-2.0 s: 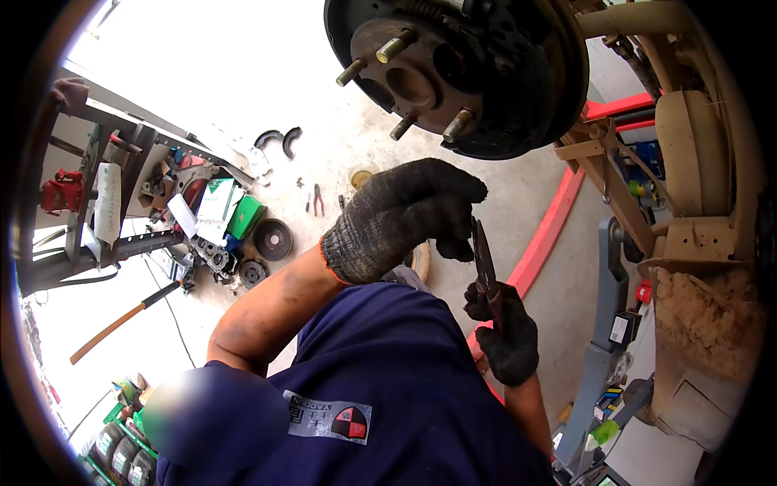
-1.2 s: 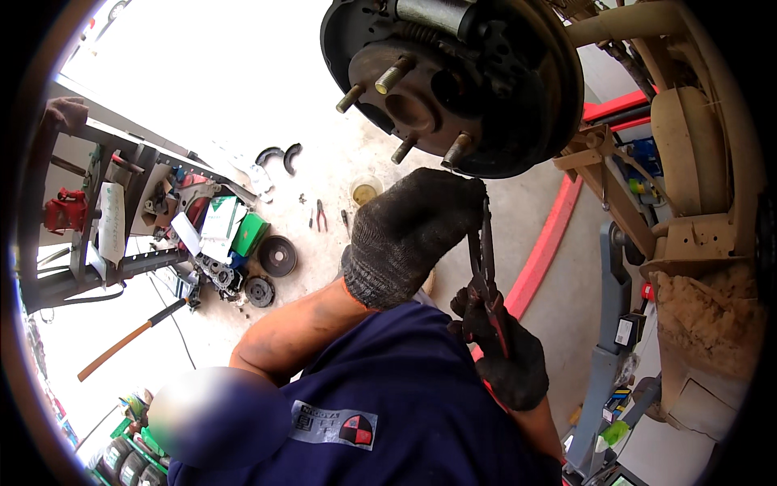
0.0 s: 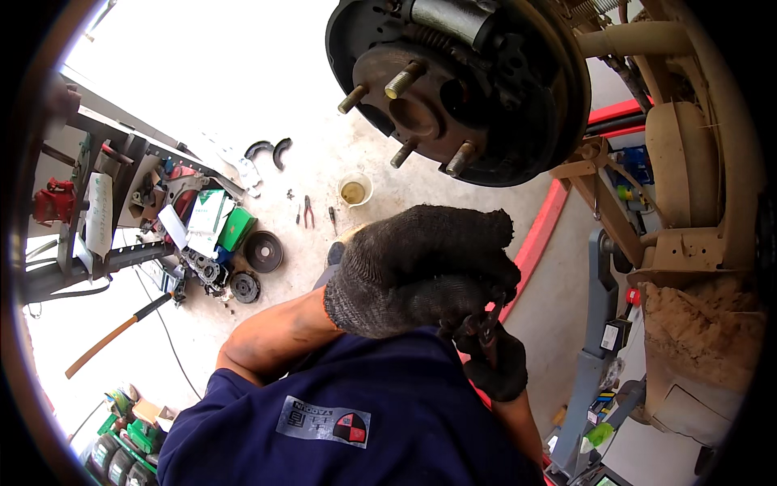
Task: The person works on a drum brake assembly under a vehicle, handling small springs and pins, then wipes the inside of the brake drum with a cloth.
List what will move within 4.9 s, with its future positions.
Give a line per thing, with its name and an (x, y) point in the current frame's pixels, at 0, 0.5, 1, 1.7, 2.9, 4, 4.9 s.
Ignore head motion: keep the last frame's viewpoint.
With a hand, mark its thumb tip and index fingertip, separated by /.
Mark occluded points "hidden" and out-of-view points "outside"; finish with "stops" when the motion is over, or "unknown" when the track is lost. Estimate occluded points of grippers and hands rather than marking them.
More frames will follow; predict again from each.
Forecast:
red-handled long-nose pliers: (487, 332) (498, 272) (412, 262) (413, 262) (436, 236) (449, 233) (449, 222)
small round spring retainer cap: hidden (530, 199) (480, 238) (492, 200) (490, 181) hidden hidden
left hand: (471, 314)/(493, 222) (493, 314)/(495, 261) (406, 284)/(413, 251) (382, 309)/(403, 247) (402, 296)/(404, 225) (414, 276)/(408, 226) (416, 263)/(407, 223)
right hand: (467, 362)/(460, 344) (450, 312)/(466, 267) (472, 305)/(494, 249) (443, 251)/(434, 234) (555, 159)/(552, 131) (552, 140)/(544, 117) (533, 139)/(533, 109)

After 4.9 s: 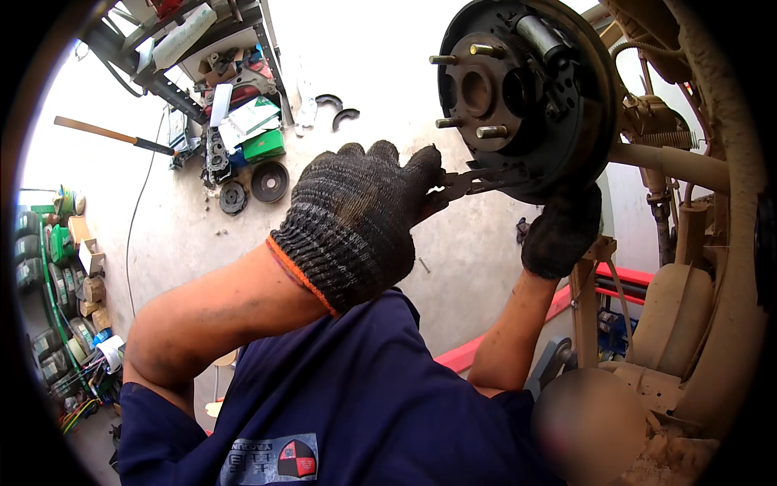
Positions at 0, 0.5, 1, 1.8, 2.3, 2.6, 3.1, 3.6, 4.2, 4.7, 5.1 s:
red-handled long-nose pliers: (455, 186) (463, 207) (463, 230) (456, 217) (453, 209) (449, 214) (446, 212) (452, 208) (383, 174) (388, 205) (406, 210)
left hand: (406, 200)/(423, 164) (419, 252)/(425, 234) (399, 295)/(424, 232) (410, 255)/(437, 191) (421, 221)/(441, 200) (427, 223)/(428, 228) (435, 218)/(422, 226) (373, 262)/(428, 195) (317, 207)/(366, 150) (316, 223)/(368, 182) (347, 244)/(388, 193)
right hand: (558, 187)/(570, 169) (560, 183)/(568, 170) (569, 187)/(568, 177) (484, 203)/(472, 199) (478, 194)/(469, 197) (459, 205)/(462, 196) (450, 205)/(455, 195) (459, 193)/(451, 193) (516, 166)/(591, 181) (521, 196)/(581, 192) (520, 175)/(577, 180)

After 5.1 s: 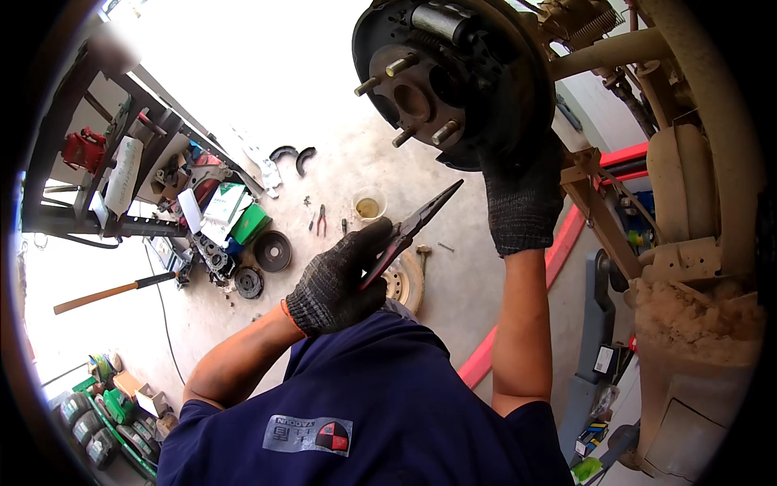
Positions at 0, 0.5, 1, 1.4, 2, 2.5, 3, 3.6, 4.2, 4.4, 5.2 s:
red-handled long-nose pliers: (407, 230) (469, 246) (415, 241) (315, 198) (318, 199) (312, 206) (327, 202) (331, 206) (328, 203) (330, 203) (320, 195)
thin metal hold-down pin: hidden hidden hidden hidden (298, 193) (298, 193) (298, 193) hidden hidden hidden (310, 204)
left hand: (375, 283)/(384, 224) (436, 297)/(452, 246) (338, 241)/(337, 231) (293, 217)/(293, 220) (305, 203)/(303, 200) (308, 207)/(307, 208) (299, 203)/(300, 206) (308, 207)/(308, 206) (309, 205)/(308, 206) (310, 205)/(309, 206) (303, 196)/(310, 194)
right hand: (483, 146)/(534, 120) (444, 254)/(432, 233) (397, 247)/(400, 241) (304, 197)/(306, 200) (314, 200)/(315, 195) (313, 205)/(313, 205) (319, 205)/(323, 203) (322, 207)/(327, 207) (318, 204)/(323, 204) (321, 205)/(325, 205) (311, 195)/(314, 195)

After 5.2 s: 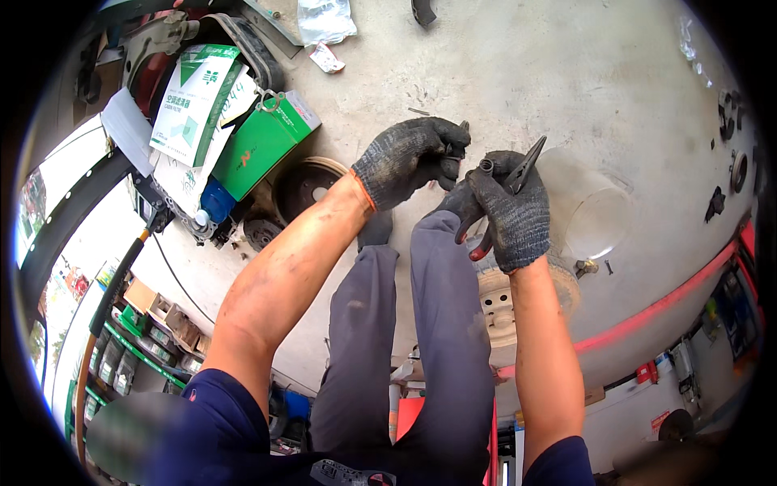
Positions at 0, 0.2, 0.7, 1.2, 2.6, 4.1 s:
red-handled long-nose pliers: (512, 183) (555, 317) hidden hidden hidden hidden
small dark coil spring: (487, 166) (511, 281) hidden hidden hidden hidden
left hand: (442, 142)/(463, 136) (481, 234)/(542, 222) unknown
right hand: (479, 172)/(485, 163) (501, 292)/(521, 250) unknown

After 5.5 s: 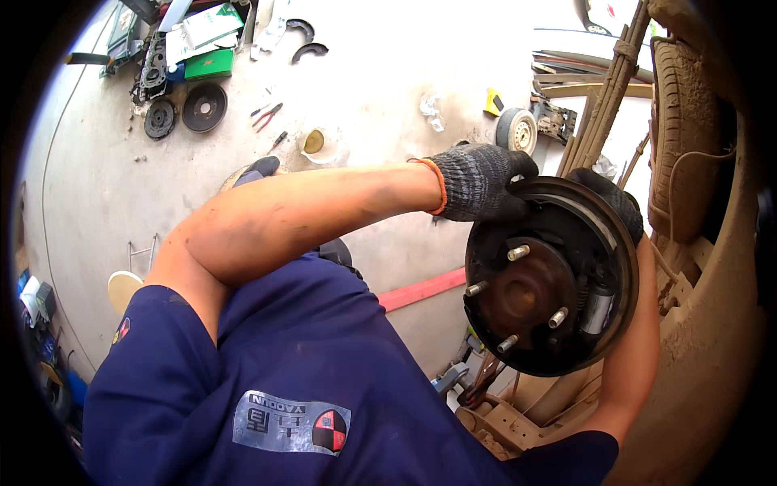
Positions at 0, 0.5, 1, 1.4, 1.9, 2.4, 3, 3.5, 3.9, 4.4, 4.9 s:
small dark coil spring: hidden hidden hidden hidden hidden hidden (453, 192) (468, 229) hidden hidden hidden
small round spring retainer cap: hidden hidden hidden hidden hidden hidden (460, 179) (484, 198) hidden hidden hidden
left hand: (520, 209)/(525, 171) (523, 217)/(524, 179) (526, 216)/(529, 180) (528, 218)/(531, 182) (529, 221)/(529, 177) (515, 208)/(516, 173) (464, 131)/(502, 153) (503, 176)/(511, 173) (435, 209)/(449, 192) (435, 143)/(428, 159) (435, 172)/(439, 173)
right hand: (575, 196)/(563, 183) (577, 204)/(567, 189) (569, 199)/(557, 184) (567, 199)/(554, 183) (566, 206)/(553, 187) (570, 212)/(556, 189) (672, 236)/(673, 204) (449, 242)/(478, 236) (417, 245)/(450, 228) (408, 180)/(417, 175) (425, 186)/(426, 180)

